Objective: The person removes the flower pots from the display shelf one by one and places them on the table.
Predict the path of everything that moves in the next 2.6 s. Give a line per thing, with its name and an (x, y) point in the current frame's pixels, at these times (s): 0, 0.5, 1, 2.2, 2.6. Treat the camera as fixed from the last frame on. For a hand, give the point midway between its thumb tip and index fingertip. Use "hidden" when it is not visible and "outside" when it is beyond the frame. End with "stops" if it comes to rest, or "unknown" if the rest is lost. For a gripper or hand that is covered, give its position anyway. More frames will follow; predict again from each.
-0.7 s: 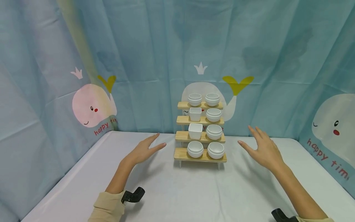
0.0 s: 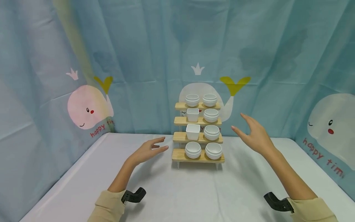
left hand: (163, 143) (166, 145) (166, 148) (168, 152) (169, 153)
right hand: (235, 121) (228, 114) (223, 109) (208, 99) (202, 97)

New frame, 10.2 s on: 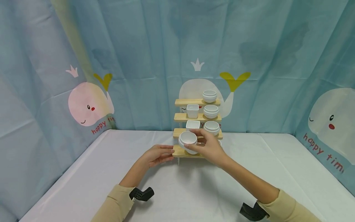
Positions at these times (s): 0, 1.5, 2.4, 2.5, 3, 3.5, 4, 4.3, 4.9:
round white ceramic pot: (188, 140) (185, 158) (183, 167) (183, 168) (183, 172) (183, 174) stops
right hand: (184, 139) (181, 157) (179, 166) (179, 168) (179, 172) (178, 174) (178, 175) (178, 174) (180, 169)

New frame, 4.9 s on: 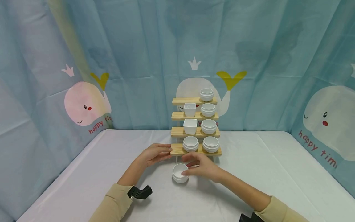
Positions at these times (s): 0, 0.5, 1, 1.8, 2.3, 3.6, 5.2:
right hand: (178, 167) (180, 164) (183, 157) (189, 147) (192, 137) (197, 117) (207, 98)

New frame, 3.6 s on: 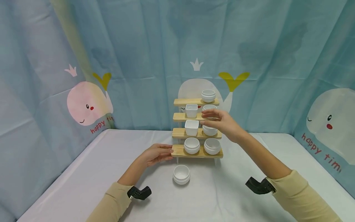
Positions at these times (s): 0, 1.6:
right hand: (199, 118) (208, 99)

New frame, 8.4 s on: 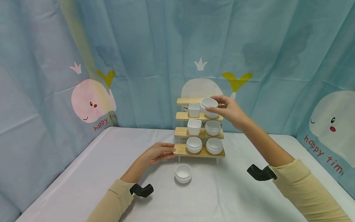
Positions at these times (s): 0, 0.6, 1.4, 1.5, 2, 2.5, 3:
round white ceramic pot: (209, 105) (209, 113) (211, 123) (211, 124) (211, 131) (211, 140) (209, 148)
right hand: (205, 103) (206, 110) (208, 121) (208, 122) (208, 130) (207, 138) (206, 146)

